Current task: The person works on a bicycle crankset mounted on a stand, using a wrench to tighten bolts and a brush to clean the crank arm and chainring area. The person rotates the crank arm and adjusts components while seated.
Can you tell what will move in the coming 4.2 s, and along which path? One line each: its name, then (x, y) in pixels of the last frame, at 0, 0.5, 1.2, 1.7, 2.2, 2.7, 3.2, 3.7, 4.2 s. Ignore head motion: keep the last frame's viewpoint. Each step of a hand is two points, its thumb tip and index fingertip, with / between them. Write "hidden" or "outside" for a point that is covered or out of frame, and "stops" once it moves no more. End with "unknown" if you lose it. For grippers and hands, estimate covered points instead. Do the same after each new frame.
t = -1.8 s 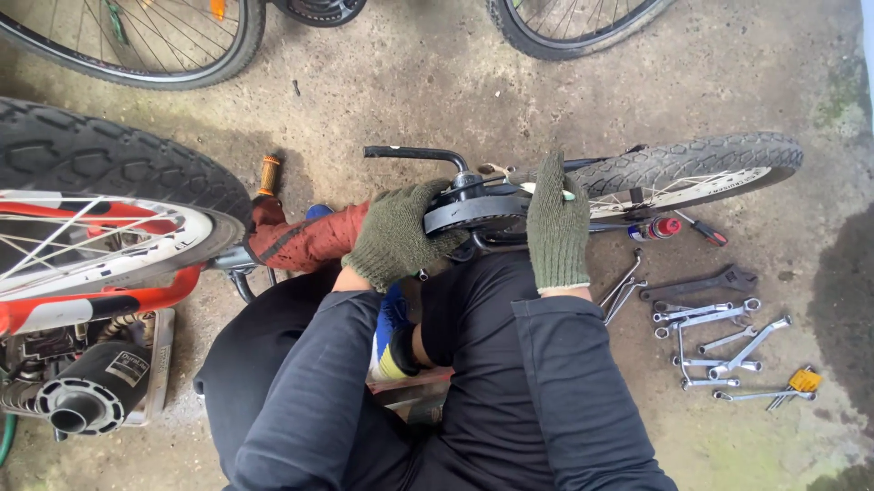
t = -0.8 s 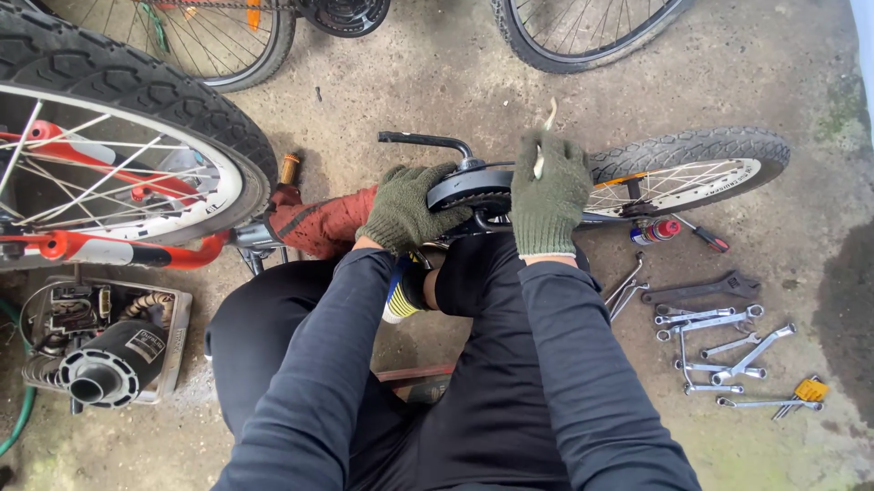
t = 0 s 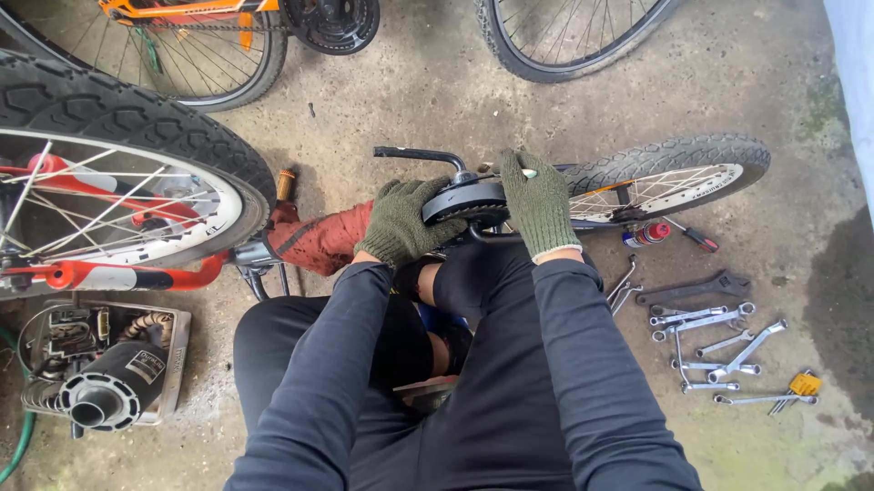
white and green toothbrush: (516, 170) (517, 168) (518, 169) (506, 166) (500, 176) (498, 186) (501, 186) (503, 173) (498, 175)
left hand: (452, 222)/(442, 167) (461, 227)/(448, 184) (459, 245)/(447, 181) (458, 226)/(443, 177) (466, 209)/(435, 171) (456, 241)/(442, 178) (464, 211)/(437, 160) (461, 244)/(452, 181) (463, 237)/(452, 178)
right hand: (497, 161)/(500, 165) (494, 156)/(502, 157) (500, 157)/(501, 164) (502, 150)/(497, 157) (499, 174)/(501, 176) (496, 197)/(501, 185) (504, 186)/(503, 181) (494, 174)/(506, 171) (475, 167)/(490, 164)

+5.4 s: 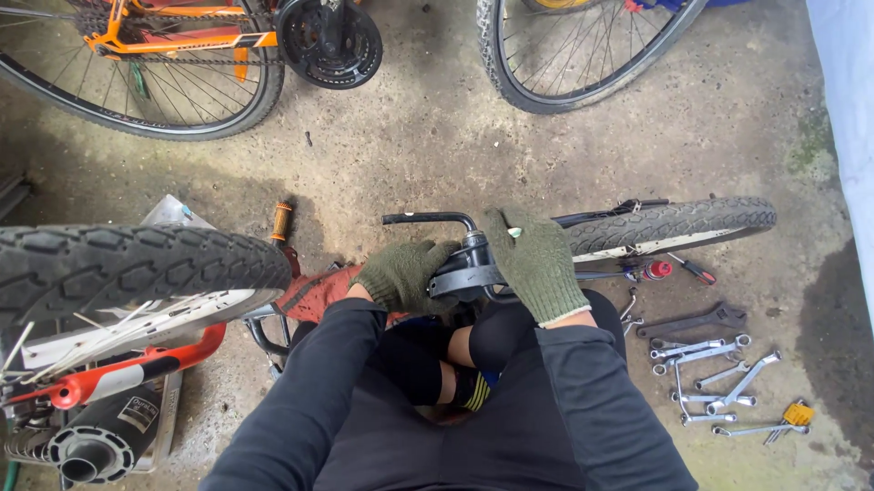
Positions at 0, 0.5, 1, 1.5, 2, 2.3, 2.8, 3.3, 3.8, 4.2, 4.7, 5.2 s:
white and green toothbrush: (508, 230) (509, 228) (497, 225) (504, 236) (508, 250) (491, 235) (490, 241) (497, 251) (480, 246) (496, 243) stops
right hand: (484, 214)/(497, 230) (482, 210)/(501, 218) (473, 209)/(491, 217) (478, 217)/(490, 220) (478, 224)/(489, 221) (466, 214)/(474, 216) (469, 224)/(471, 220) (471, 227)/(476, 227) (456, 228)/(455, 214) (482, 236)/(473, 221) (481, 228)/(480, 218) (475, 216)/(473, 205)

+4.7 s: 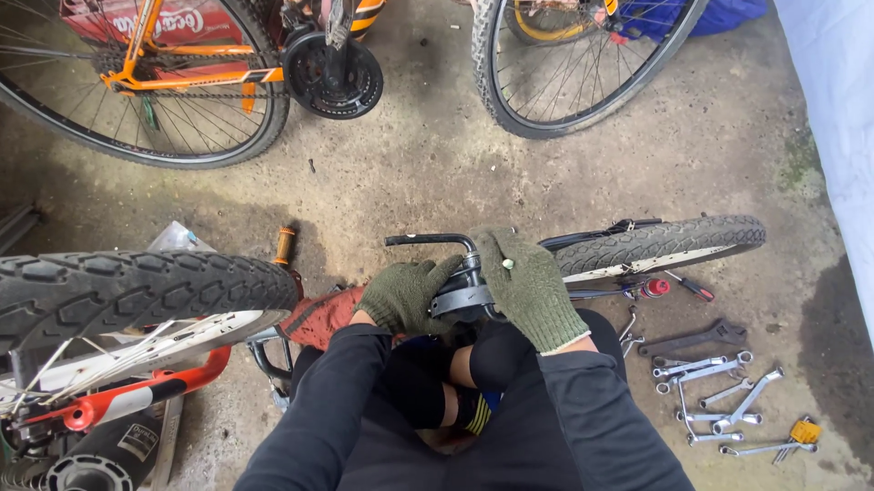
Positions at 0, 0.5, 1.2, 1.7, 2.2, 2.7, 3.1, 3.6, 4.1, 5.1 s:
white and green toothbrush: (504, 265) (502, 262) (505, 261) (506, 272) (518, 258) (524, 245) (527, 242) (512, 248) (502, 245) (497, 249)
left hand: (452, 326)/(456, 254) (458, 319)/(453, 249) (455, 315)/(449, 248) (455, 309)/(445, 244) (456, 320)/(449, 256) (451, 326)/(455, 254) (450, 322)/(451, 253) (453, 312)/(447, 248) (446, 319)/(454, 253) (454, 320)/(453, 252)
right hand: (482, 250)/(481, 240) (475, 239)/(474, 228) (477, 252)/(485, 237) (483, 254)/(485, 236) (492, 233)/(487, 223) (489, 216)/(495, 209) (501, 231)/(494, 213) (476, 222)/(485, 214) (474, 226)/(478, 222) (473, 224)/(479, 209)

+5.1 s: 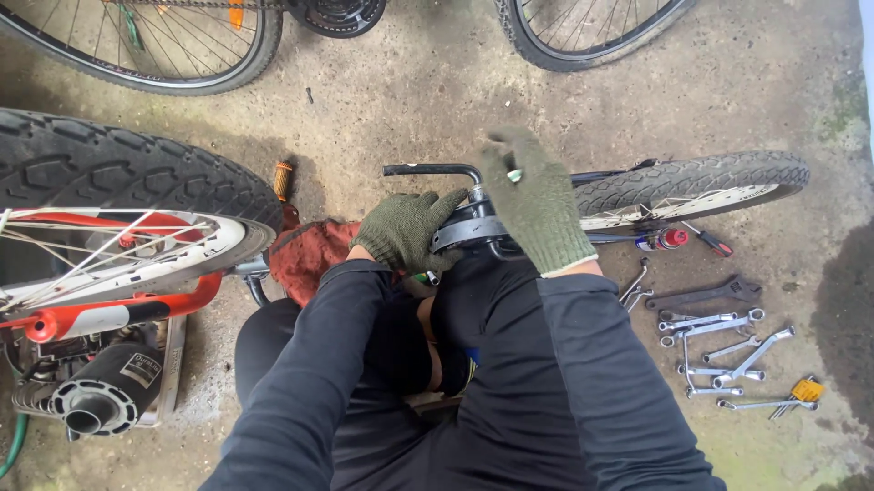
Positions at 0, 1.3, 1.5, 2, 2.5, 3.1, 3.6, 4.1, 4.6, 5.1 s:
white and green toothbrush: (509, 180) (506, 164) (526, 155) (508, 170) (529, 174) (510, 159) (501, 148) (503, 151) (510, 139) (473, 141)
upside-down red and black bicycle: (475, 217) (481, 214) (483, 213) (479, 216) (482, 217) (479, 221) (480, 199) (483, 218) stops
black bicycle crank arm: (433, 168) (433, 168) (433, 168) (433, 168) (433, 168) (433, 168) (444, 164) (454, 181) stops
left hand: (457, 262)/(459, 189) (467, 258)/(458, 178) (459, 263)/(465, 188) (459, 257)/(465, 183) (457, 259)/(457, 190) (451, 265)/(456, 201) (436, 171)/(443, 145) (458, 183)/(453, 178) (452, 186)/(455, 182) (451, 183)/(454, 179)
right hand: (484, 150)/(492, 133) (475, 142)/(483, 145) (486, 129)/(490, 134) (492, 166)/(492, 157) (498, 148)/(492, 152) (481, 130)/(483, 139) (476, 123)/(478, 130) (480, 124)/(484, 138) (487, 107)/(483, 125) (451, 101)/(454, 129)

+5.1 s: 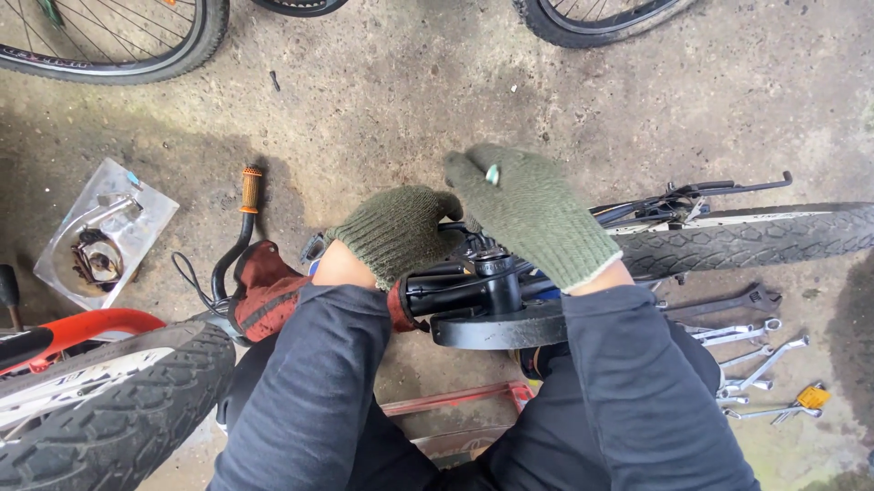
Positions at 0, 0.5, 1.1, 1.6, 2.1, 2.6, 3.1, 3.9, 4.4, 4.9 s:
white and green toothbrush: (486, 199) (509, 186) (495, 194) (498, 192) (519, 184) (492, 194) (477, 203) (505, 194) (546, 172) (539, 170)
black bicycle crank arm: (453, 226) (454, 226) (455, 225) (453, 223) (456, 224) (454, 223) (453, 224) (465, 226) (471, 227) (471, 222)
left hand: (454, 230)/(456, 217) (457, 230)/(453, 224) (460, 231)/(454, 225) (462, 230)/(457, 217) (463, 231)/(457, 221) (465, 228)/(461, 211) (468, 227)/(461, 203) (455, 215)/(447, 197) (457, 219)/(453, 194) (495, 186)/(483, 160)
right hand: (456, 152)/(459, 174) (467, 124)/(467, 160) (460, 138)/(463, 162) (464, 138)/(462, 163) (488, 115)/(496, 131) (462, 147)/(470, 155) (440, 162)/(445, 168) (470, 145)/(471, 158) (541, 95)/(519, 127) (528, 93)/(507, 127)

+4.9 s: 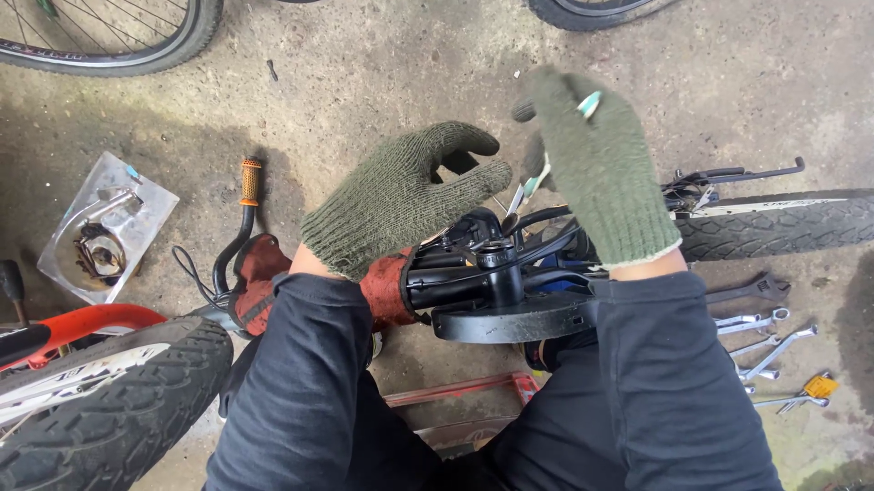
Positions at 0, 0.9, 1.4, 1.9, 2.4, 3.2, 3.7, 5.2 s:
white and green toothbrush: (546, 164) (551, 158) (570, 79) (574, 82) (509, 119) (452, 158) (448, 171) (458, 182)
black bicycle crank arm: (475, 221) (501, 201) stops
left hand: (500, 182)/(487, 154) (509, 181)/(508, 172) (478, 140)/(460, 71) (479, 126)/(483, 100) (477, 148)/(494, 115) (453, 202)/(460, 179) (460, 214)/(466, 196) (485, 219)/(489, 187)
right hand: (534, 82)/(512, 118) (544, 76)/(523, 102) (622, 50)/(623, 19) (622, 47)/outside (522, 94)/(541, 77) (500, 122)/(484, 119) (497, 106)/(490, 140) (499, 101)/(487, 137)

